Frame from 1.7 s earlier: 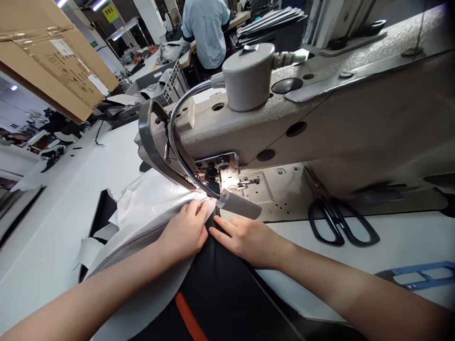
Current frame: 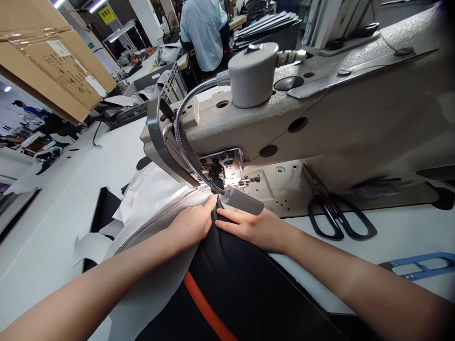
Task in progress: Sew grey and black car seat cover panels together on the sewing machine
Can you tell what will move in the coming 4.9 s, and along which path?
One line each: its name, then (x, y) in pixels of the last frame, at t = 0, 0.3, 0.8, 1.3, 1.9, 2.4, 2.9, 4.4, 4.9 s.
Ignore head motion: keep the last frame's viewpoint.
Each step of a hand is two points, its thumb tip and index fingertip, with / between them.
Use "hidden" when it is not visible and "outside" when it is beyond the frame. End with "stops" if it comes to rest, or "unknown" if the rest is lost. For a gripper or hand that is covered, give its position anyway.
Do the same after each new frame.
grey and black seat cover panels: (188, 258) (188, 255) (189, 260) (189, 258) (191, 257) (190, 260) (188, 258) (175, 252) (162, 271)
left hand: (205, 217)/(211, 207) (205, 218)/(215, 215) (204, 214)/(212, 216) (207, 213)/(214, 217) (210, 207)/(216, 212) (200, 227)/(219, 215) (208, 213)/(216, 210) (197, 229)/(210, 210) (65, 328)/(82, 334)
right hand: (237, 225)/(220, 222) (241, 230)/(221, 233) (235, 231)/(222, 234) (236, 233)/(222, 235) (236, 224)/(220, 227) (232, 250)/(216, 254) (224, 244)/(210, 238) (217, 258)/(205, 248) (215, 275)/(199, 269)

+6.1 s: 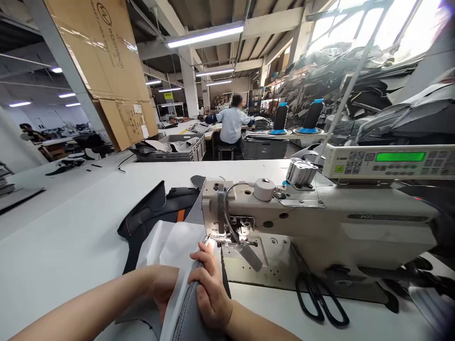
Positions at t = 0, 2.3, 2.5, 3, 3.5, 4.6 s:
grey and black seat cover panels: (178, 260) (179, 287) (180, 286) (181, 287) (181, 278) (181, 270)
left hand: (201, 289)/(194, 305) (211, 265)/(215, 254) (213, 263)/(213, 256) (215, 270)/(216, 249) (219, 268)/(215, 246) (210, 288)/(213, 271)
right hand: (198, 289)/(188, 284) outside outside/(183, 337) (227, 259)/(221, 253) (227, 263)/(220, 250) (236, 293)/(235, 299)

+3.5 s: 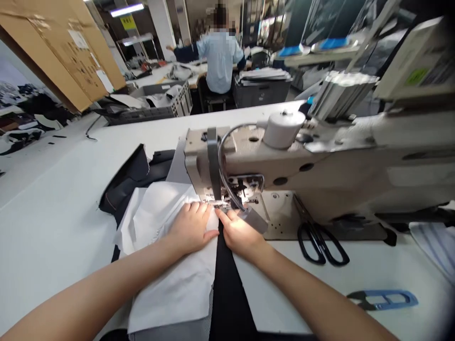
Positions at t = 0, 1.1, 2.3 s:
grey and black seat cover panels: (178, 246) (175, 241) (173, 262)
left hand: (217, 231)/(211, 210) (210, 252)/(211, 234) (206, 237)/(214, 218)
right hand: (226, 225)/(217, 212) (236, 252)/(236, 257) (213, 305)/(202, 304)

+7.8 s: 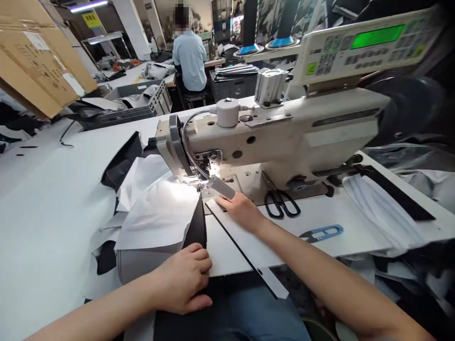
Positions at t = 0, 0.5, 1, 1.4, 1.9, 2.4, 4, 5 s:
grey and black seat cover panels: (156, 225) (164, 215) (159, 225) (164, 217) (166, 220) (161, 227) (160, 232) (163, 225)
narrow grey strip with black edge: (245, 246) (226, 246) (225, 239) (210, 248) (209, 249) (211, 262) (211, 271) (217, 273)
left hand: (211, 306)/(198, 291) (191, 275)/(179, 284) (212, 289)/(200, 275) (192, 268)/(177, 273) (198, 217)/(193, 215) (183, 212)/(192, 196) (186, 211)/(199, 198) (194, 202)/(199, 201)
right hand: (227, 203)/(217, 203) (219, 231)/(211, 212) (218, 231)/(211, 211) (203, 247)/(200, 216) (201, 238)/(198, 214) (200, 236)/(189, 232) (200, 248)/(186, 241) (191, 245)/(189, 240)

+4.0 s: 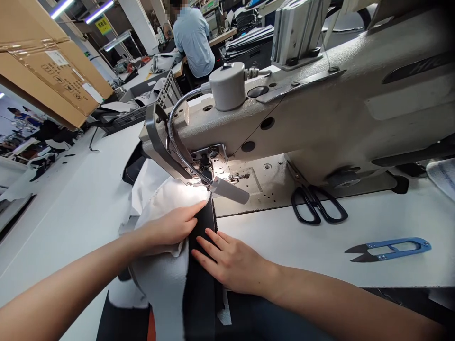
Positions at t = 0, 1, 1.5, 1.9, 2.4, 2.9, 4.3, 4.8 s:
grey and black seat cover panels: (165, 242) (170, 231) (171, 235) (166, 234) (169, 234) (169, 235) (158, 209) (163, 216)
narrow grey strip with black edge: (223, 289) (232, 288) (230, 286) (228, 285) (226, 284) (226, 286) hidden hidden
left hand: (193, 217)/(208, 200) (202, 205)/(209, 203) (195, 217)/(205, 200) (196, 215)/(206, 197) (195, 219)/(203, 201) (194, 225)/(202, 203) (202, 209)/(207, 214) (197, 202)/(198, 208)
right hand: (209, 261)/(195, 251) (202, 253)/(200, 246) (213, 259)/(213, 262) (179, 257)/(160, 272) (213, 256)/(199, 248) (212, 267)/(198, 246) (202, 236)/(194, 226) (201, 230)/(193, 221)

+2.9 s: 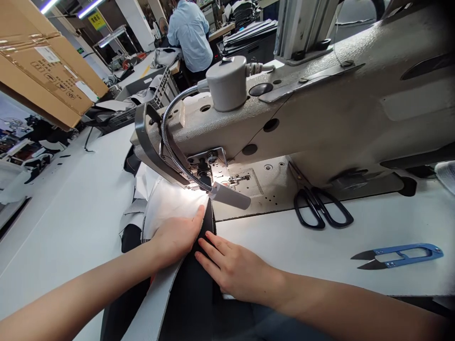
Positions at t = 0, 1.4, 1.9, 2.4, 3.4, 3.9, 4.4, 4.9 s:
grey and black seat cover panels: (167, 242) (155, 214) (160, 222) (160, 236) (168, 238) (166, 236) (164, 221) (165, 235)
left hand: (193, 230)/(201, 207) (201, 214)/(206, 218) (196, 207)/(197, 212) unknown
right hand: (212, 274)/(197, 252) (201, 242)/(192, 231) (200, 235)/(192, 226) (205, 234)/(195, 227) (215, 243)/(219, 252) (217, 240)/(216, 250) (216, 226)/(212, 229) (216, 270)/(211, 256)

